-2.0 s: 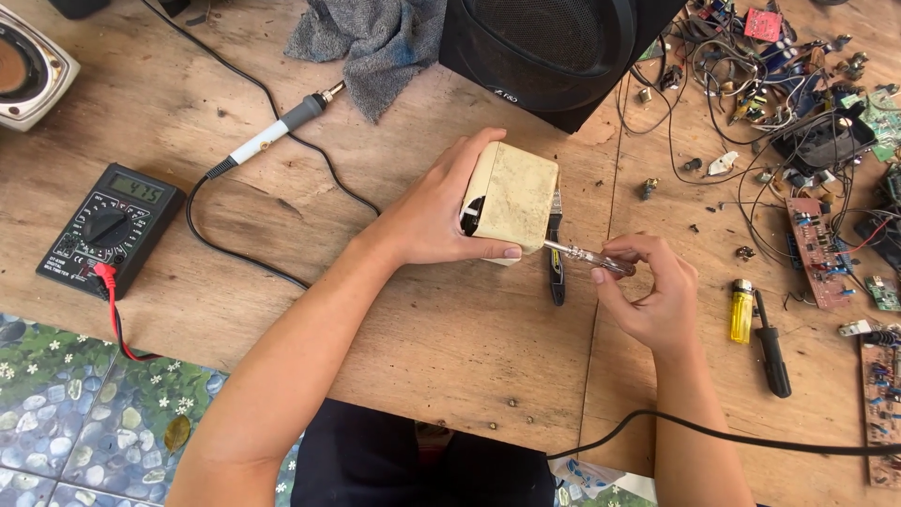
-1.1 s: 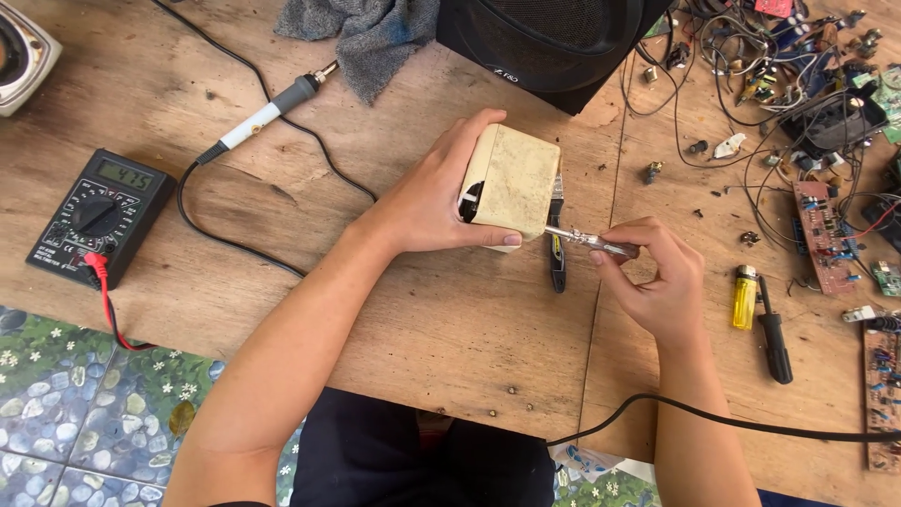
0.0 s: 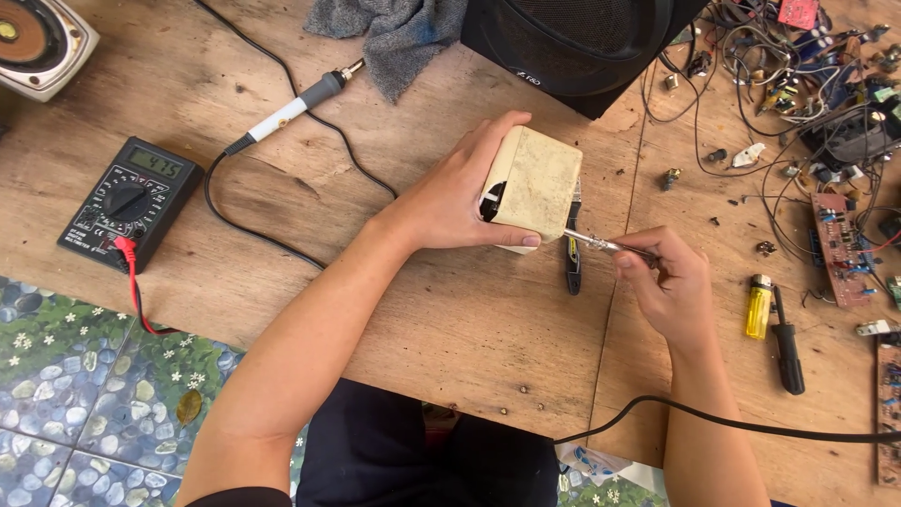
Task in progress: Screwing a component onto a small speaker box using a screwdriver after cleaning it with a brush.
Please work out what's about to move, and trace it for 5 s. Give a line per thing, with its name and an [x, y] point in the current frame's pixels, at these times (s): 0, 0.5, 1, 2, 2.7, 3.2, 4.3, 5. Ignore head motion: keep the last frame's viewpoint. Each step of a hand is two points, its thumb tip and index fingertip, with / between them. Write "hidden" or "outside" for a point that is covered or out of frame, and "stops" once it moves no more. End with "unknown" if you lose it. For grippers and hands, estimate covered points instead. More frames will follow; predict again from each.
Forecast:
right hand: [618, 252]/[616, 245] [608, 250]/[629, 236] [608, 262]/[627, 243] [611, 251]/[622, 241] [611, 253]/[621, 237] [621, 254]/[634, 235] [614, 254]/[622, 244] [619, 265]/[628, 251]

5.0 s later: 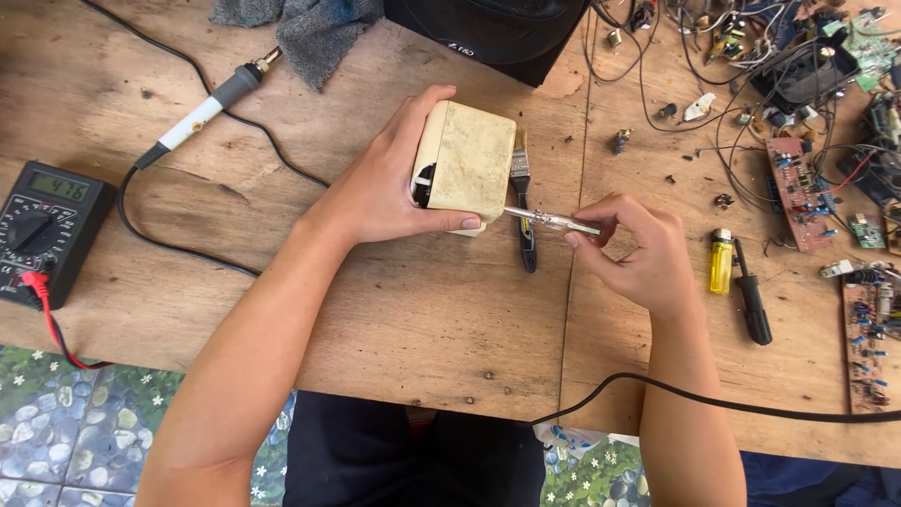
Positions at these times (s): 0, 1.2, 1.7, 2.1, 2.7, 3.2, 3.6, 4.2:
right hand: [569, 237]/[577, 221] [572, 234]/[576, 222] [571, 236]/[576, 226] [570, 238]/[578, 226] [577, 232]/[584, 220] [570, 230]/[569, 220] [556, 231]/[556, 221] [561, 229]/[551, 231]

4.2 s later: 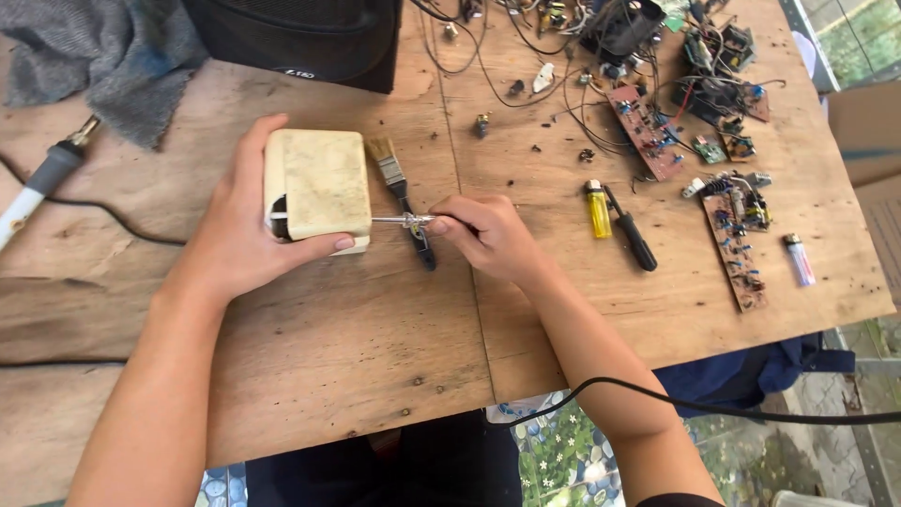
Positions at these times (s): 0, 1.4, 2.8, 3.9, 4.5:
right hand: [435, 223]/[433, 226] [443, 214]/[441, 197] [437, 222]/[438, 202] [451, 221]/[457, 207] [447, 220]/[455, 205]

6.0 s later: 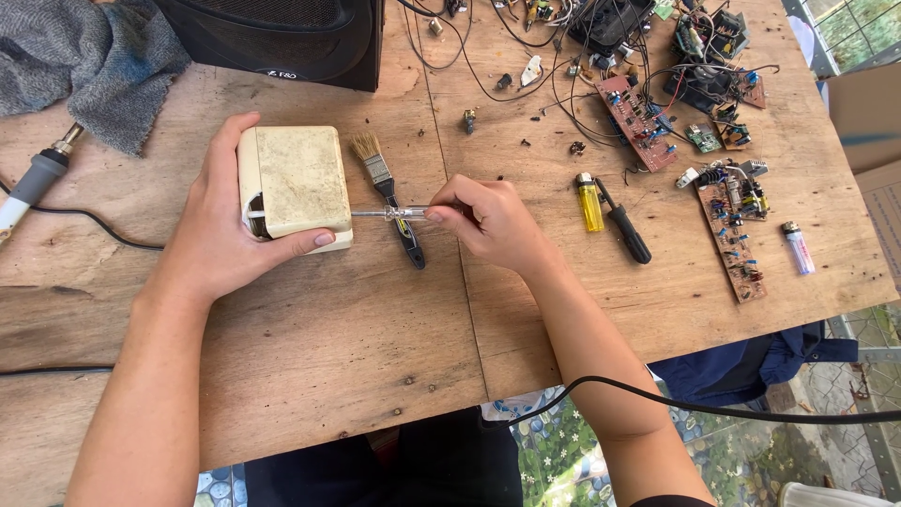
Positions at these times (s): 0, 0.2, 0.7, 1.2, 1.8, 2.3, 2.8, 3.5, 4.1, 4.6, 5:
right hand: [430, 210]/[441, 214] [424, 226]/[446, 201] [431, 221]/[439, 204] [428, 225]/[437, 206] [433, 227]/[436, 203] [435, 223]/[436, 203] [431, 217]/[430, 196] [436, 200]/[433, 206] [412, 245]/[418, 201] [430, 224]/[438, 200] [434, 221]/[439, 198]

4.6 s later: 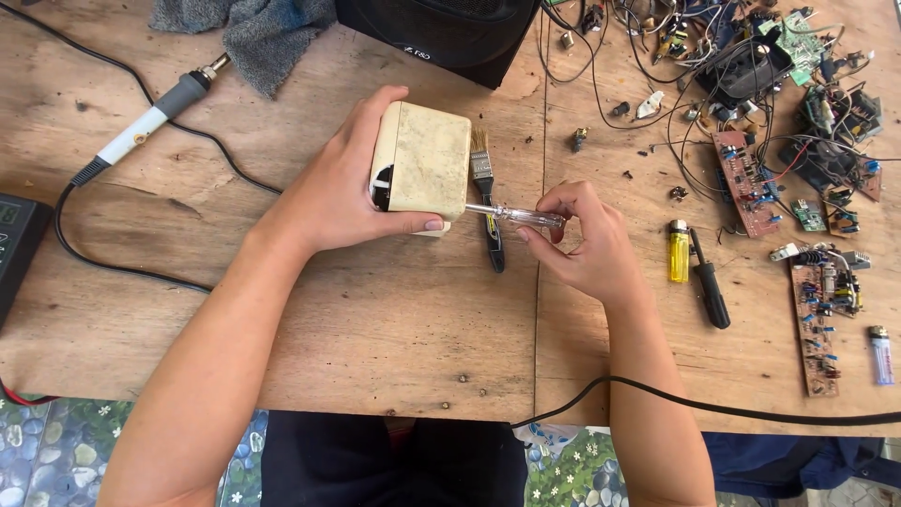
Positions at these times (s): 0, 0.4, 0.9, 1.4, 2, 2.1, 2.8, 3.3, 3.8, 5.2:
small cream speaker box: [422, 163] [423, 164] [422, 164] [421, 167] [421, 165] [421, 166] [420, 164] [420, 164] [420, 164] [427, 186]
clear-handled screwdriver: [517, 215] [516, 212] [517, 214] [517, 219] [514, 217] [515, 217] [513, 216] [510, 222] [513, 221] [510, 240]
left hand: [437, 229]/[408, 92] [437, 228]/[407, 91] [438, 226]/[407, 89] [435, 231]/[407, 91] [437, 230]/[407, 89] [436, 230]/[406, 90] [435, 230]/[405, 90] [436, 229]/[405, 90] [434, 231]/[405, 89] [442, 255]/[416, 103]
right hand: [526, 231]/[543, 211] [530, 229]/[543, 209] [530, 235]/[540, 214] [534, 234]/[532, 224] [542, 217]/[538, 229] [533, 221]/[531, 217] [535, 222]/[526, 210] [522, 236]/[520, 219] [512, 233]/[526, 219] [511, 238]/[536, 254]

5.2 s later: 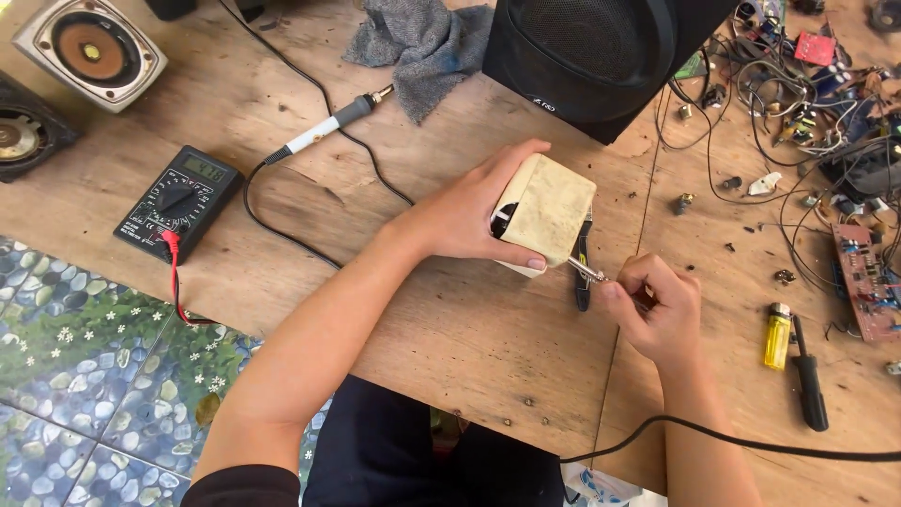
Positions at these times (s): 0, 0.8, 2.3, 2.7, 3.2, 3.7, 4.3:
small cream speaker box: [543, 211] [548, 213] [550, 210] [551, 210] [552, 208] [549, 209] [540, 193]
clear-handled screwdriver: [602, 279] [607, 284] [617, 287] [616, 288] [615, 285] [623, 276] [615, 252]
left hand: [543, 273]/[550, 142] [541, 277]/[552, 153] [545, 271]/[557, 147] [545, 271]/[557, 147] [545, 271]/[558, 145] [545, 272]/[554, 145] [543, 251]/[537, 129]
right hand: [604, 277]/[625, 297] [635, 304]/[634, 293] [729, 344]/[638, 292] [719, 342]/[635, 296] [698, 332]/[639, 294] [615, 286]/[629, 274] [641, 262]/[637, 261]

